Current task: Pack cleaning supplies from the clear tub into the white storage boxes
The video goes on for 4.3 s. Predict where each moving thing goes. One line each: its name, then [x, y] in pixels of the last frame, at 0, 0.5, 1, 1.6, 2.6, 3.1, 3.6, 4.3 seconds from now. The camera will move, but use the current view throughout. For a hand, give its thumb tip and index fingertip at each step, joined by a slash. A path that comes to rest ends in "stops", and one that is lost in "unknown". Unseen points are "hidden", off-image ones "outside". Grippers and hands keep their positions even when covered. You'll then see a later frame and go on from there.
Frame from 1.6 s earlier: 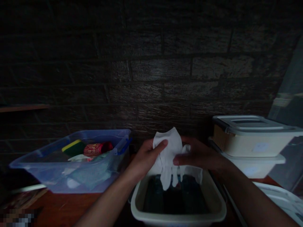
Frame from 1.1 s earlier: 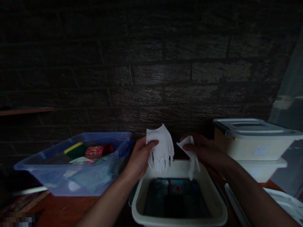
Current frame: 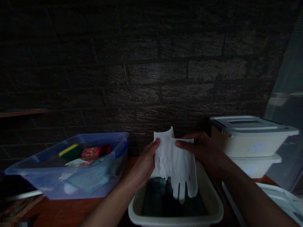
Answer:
pair of white gloves: [175, 163] [171, 160] [171, 166] [167, 161] [170, 161] [170, 179] [171, 182] [171, 193]
left hand: [162, 138]/[167, 136] [165, 143]/[171, 139] [169, 145]/[178, 146] [164, 140]/[169, 141] [161, 146]/[160, 147] [154, 169]/[158, 165] [164, 168]/[164, 178] [161, 182]/[166, 180]
right hand: [177, 143]/[176, 143] [175, 142]/[174, 138] [174, 141]/[173, 137] [168, 153]/[166, 155] [179, 177]/[173, 166] [180, 189]/[176, 182] [179, 187]/[179, 183] [180, 186]/[175, 183]

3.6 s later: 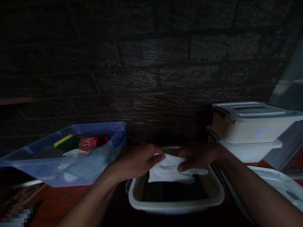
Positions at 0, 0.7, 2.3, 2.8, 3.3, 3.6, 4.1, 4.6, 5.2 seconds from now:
pair of white gloves: [171, 169] [171, 179] [173, 179] [174, 178] [172, 179] [173, 181] stops
left hand: [164, 156]/[163, 165] [161, 169]/[166, 167] [171, 179]/[175, 173] [170, 187]/[175, 173] [162, 182]/[171, 172] [163, 185]/[169, 174] [168, 169]/[169, 160] [169, 162]/[169, 155] [138, 150]/[140, 146]
right hand: [180, 173]/[179, 170] [180, 172]/[175, 170] [178, 177]/[175, 172] [179, 180]/[175, 172] [179, 180]/[173, 170] [181, 180]/[175, 171] [178, 161]/[177, 159] [181, 146]/[182, 147] [198, 146]/[194, 139]

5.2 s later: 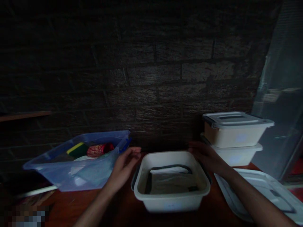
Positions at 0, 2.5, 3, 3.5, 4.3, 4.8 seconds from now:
grey box lid with handle: [258, 195] [225, 208] [176, 166] [174, 165] [171, 171] [170, 172]
left hand: [141, 153]/[143, 151] outside/[211, 204] [144, 153]/[148, 147] [148, 159]/[151, 148] [147, 166]/[150, 165] [145, 164]/[148, 170]

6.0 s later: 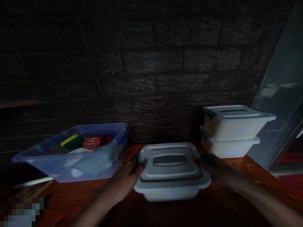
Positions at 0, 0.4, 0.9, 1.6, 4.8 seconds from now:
left hand: [145, 162]/[146, 165] [145, 163]/[147, 168] [147, 165]/[147, 169] [142, 161]/[142, 175] [143, 162]/[144, 172]
right hand: [194, 160]/[198, 172] [194, 159]/[196, 169] [194, 159]/[199, 168] [198, 154]/[202, 167] [198, 155]/[202, 167]

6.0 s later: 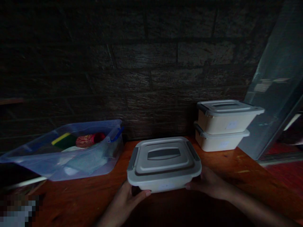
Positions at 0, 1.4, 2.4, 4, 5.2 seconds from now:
white storage box: [165, 182] [279, 191] [282, 188] [221, 176] [221, 176]
grey box lid with handle: [164, 158] [247, 160] [250, 159] stops
white storage box with grey lid: [227, 117] [227, 117] [227, 117] [230, 112] [155, 140]
left hand: [149, 188]/[149, 172] [242, 196]/[229, 176] [243, 197]/[233, 175] [215, 101]/[211, 107] unknown
right hand: [189, 189]/[182, 166] [296, 199]/[267, 170] [298, 195]/[268, 169] [260, 99]/[256, 99] [182, 122]/[180, 119]

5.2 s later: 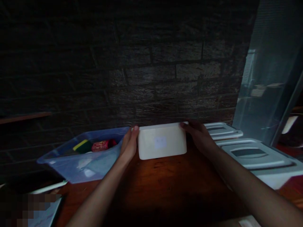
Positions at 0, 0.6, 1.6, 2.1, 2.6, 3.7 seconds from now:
white storage box with grey lid: [162, 140] [164, 154] [162, 149] [161, 150] stops
right hand: [183, 124]/[181, 122] [181, 137]/[184, 132] [187, 139]/[183, 138] [184, 140]/[183, 138] [182, 140]/[183, 138] [180, 142]/[181, 138]

